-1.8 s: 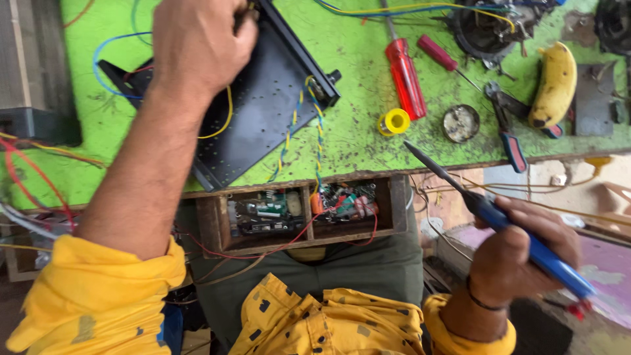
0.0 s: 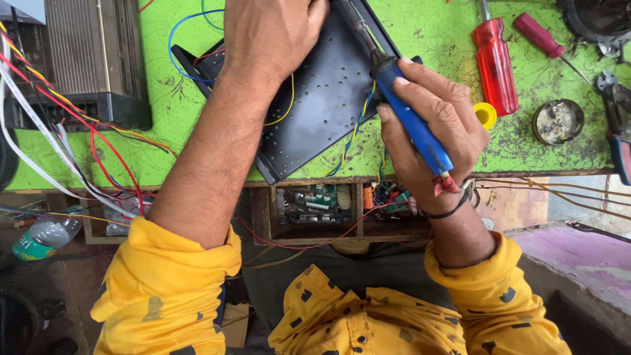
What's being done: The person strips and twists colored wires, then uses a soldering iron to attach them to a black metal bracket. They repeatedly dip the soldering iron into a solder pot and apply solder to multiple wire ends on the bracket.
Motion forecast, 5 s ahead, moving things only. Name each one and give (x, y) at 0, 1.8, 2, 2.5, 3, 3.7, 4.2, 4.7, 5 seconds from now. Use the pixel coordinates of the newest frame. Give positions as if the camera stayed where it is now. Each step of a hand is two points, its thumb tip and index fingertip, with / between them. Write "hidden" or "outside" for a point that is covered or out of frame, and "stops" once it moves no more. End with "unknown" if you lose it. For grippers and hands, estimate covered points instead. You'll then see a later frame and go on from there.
blue-handled soldering iron: (392, 81) (409, 110) (425, 121) (485, 150) outside outside stops
black metal bracket chassis: hidden hidden hidden (307, 87) (303, 66) (303, 66) (313, 88) (313, 90) (315, 83)
right hand: (386, 105)/(401, 81) (405, 136)/(427, 118) (418, 146)/(445, 130) (488, 173)/(507, 160) unknown

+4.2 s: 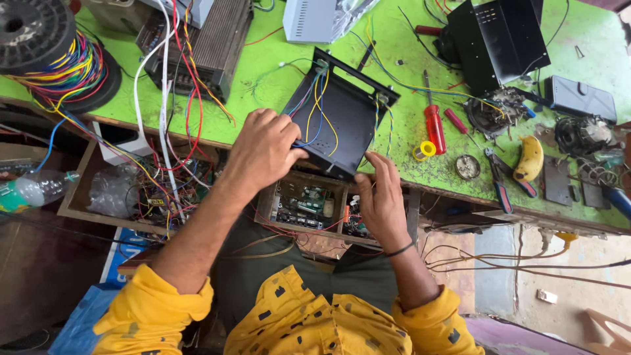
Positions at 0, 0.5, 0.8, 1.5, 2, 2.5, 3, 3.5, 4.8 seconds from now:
bunch of yellow, blue and green wires: (317, 108) (317, 108) (317, 108) (312, 122) (304, 111) (308, 115) (310, 115) (307, 121) (316, 117)
left hand: (306, 158)/(293, 139) (344, 179)/(328, 165) (330, 147)/(315, 129) (283, 124)/(272, 115) (263, 103)/(265, 110) (242, 110)/(248, 117) (260, 156)/(251, 122) (236, 100)/(256, 103) (185, 87)/(208, 93)
right hand: (358, 174)/(369, 154) (386, 169)/(391, 154) (389, 160)/(400, 138) (390, 161)/(405, 145) (316, 110)/(324, 100) (347, 85)/(347, 81) (389, 102)/(397, 77) (403, 107)/(410, 86) (363, 176)/(366, 161)

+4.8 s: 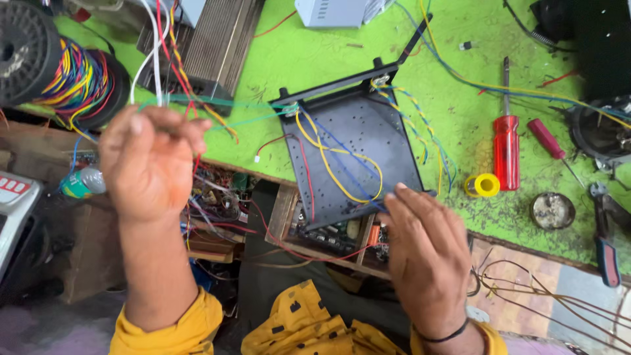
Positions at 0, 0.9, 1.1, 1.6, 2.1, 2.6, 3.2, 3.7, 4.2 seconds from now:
black metal bracket chassis: (355, 150) (355, 150) (355, 150) (355, 150) (367, 153) (362, 111) (349, 102) stops
bunch of yellow, blue and green wires: (320, 143) (329, 149) (343, 152) (350, 160) (368, 165) (372, 119) (344, 112) (338, 120) (338, 120)
left hand: (146, 123)/(181, 122) (363, 235)/(349, 231) (375, 226)/(364, 221) (393, 241)/(390, 224) (335, 109)/(361, 83) (308, 85)/(327, 50) (434, 171)/(445, 109) (415, 169)/(430, 132) (413, 171)/(429, 140)
right hand: (383, 219)/(386, 203) (350, 164)/(363, 158) (412, 135)/(401, 124) (402, 195)/(409, 172) (426, 201)/(428, 184) (439, 141)/(431, 136) (439, 137)/(448, 123) (427, 150)/(437, 135) (448, 169)/(452, 158)

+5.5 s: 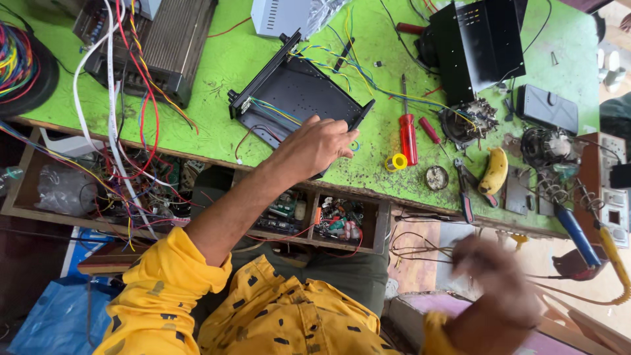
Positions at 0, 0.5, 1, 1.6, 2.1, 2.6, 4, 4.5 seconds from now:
black metal bracket chassis: (301, 99) (301, 99) (301, 99) (301, 99) (301, 99) (301, 99) (301, 99) (297, 112)
bunch of yellow, blue and green wires: (291, 119) (289, 118) (295, 116) (297, 116) (297, 116) (297, 116) (309, 121) (277, 105)
blue-handled wire cutters: hidden (411, 251) (394, 155) (390, 153) (391, 155) (391, 154) (426, 123) (425, 131)
left hand: (351, 157)/(357, 135) (341, 153)/(357, 139) (348, 157)/(362, 136) (349, 158)/(365, 136) (351, 158)/(365, 136) (352, 160)/(365, 136) (241, 89)/(236, 65) (251, 97)/(251, 68)
right hand: (466, 268)/(451, 246) (399, 261)/(404, 238) (399, 172)/(388, 142) (389, 170)/(387, 148) (389, 171)/(389, 154) (388, 170)/(389, 152) (408, 131)/(427, 97) (273, 97)/(279, 107)

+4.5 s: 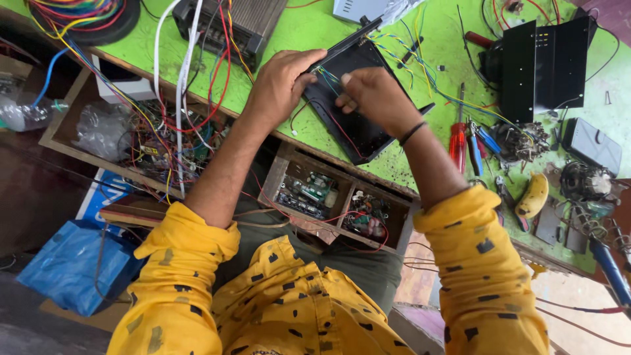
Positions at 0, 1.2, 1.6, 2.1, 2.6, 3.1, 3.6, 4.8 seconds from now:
bunch of yellow, blue and green wires: (337, 89) (327, 111) (325, 109) (357, 114) (335, 96) (334, 95) (339, 100) (327, 118)
left hand: (315, 75)/(325, 46) (293, 88)/(308, 63) (292, 88)/(307, 64) (316, 76)/(324, 56) (332, 75)/(336, 65) (323, 68)/(328, 69) (328, 65)/(333, 63) (322, 81)/(329, 75)
right hand: (337, 80)/(337, 91) (319, 84)/(320, 90) (313, 82)/(313, 80) (332, 68)/(331, 85) (335, 80)/(343, 78) (337, 80)/(339, 71) (334, 81)/(341, 80) (334, 98)/(344, 83)

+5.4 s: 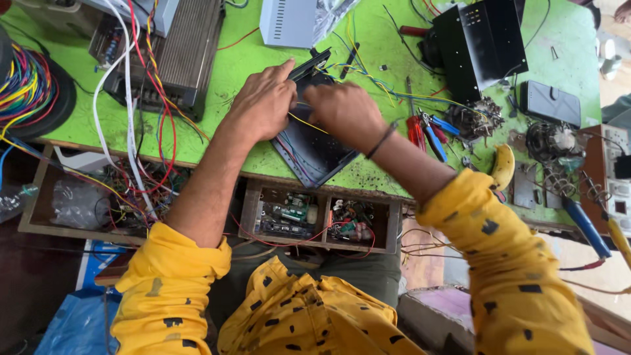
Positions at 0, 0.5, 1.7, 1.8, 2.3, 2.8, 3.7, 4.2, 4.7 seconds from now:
bunch of yellow, blue and green wires: (301, 128) (296, 126) (295, 129) (298, 127) (301, 125) (305, 127) (315, 128) (310, 128) (309, 128)
left hand: (288, 101)/(290, 96) (291, 100)/(293, 96) (300, 115)/(303, 109) (298, 112)/(305, 106) (307, 100)/(304, 96) (315, 104)/(310, 98) (316, 105)/(317, 101) (323, 105)/(319, 100) (325, 104)/(321, 100)
right hand: (302, 119)/(307, 108) (308, 105)/(310, 104) (308, 122)/(309, 119) (301, 113)/(301, 115) (320, 114)/(321, 106) (322, 113)/(326, 109) (318, 98)/(322, 117) (325, 107)/(330, 112) (326, 108)/(329, 102)

